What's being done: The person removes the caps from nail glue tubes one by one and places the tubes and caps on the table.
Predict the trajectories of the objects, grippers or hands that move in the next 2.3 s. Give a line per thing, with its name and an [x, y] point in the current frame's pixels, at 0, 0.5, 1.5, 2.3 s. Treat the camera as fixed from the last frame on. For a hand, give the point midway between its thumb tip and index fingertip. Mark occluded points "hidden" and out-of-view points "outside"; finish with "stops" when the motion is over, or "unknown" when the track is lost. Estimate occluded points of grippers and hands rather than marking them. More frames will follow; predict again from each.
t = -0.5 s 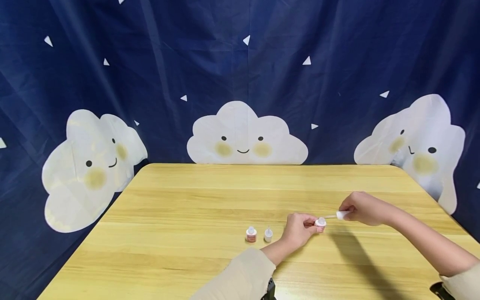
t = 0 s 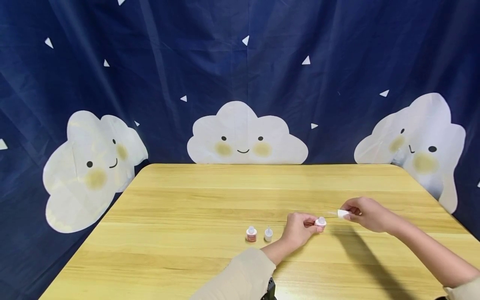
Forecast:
white nail glue cap with brush applicator: [342, 214] [343, 214] [341, 222] [337, 226]
right hand: [342, 218] [342, 220] [338, 226] [335, 229]

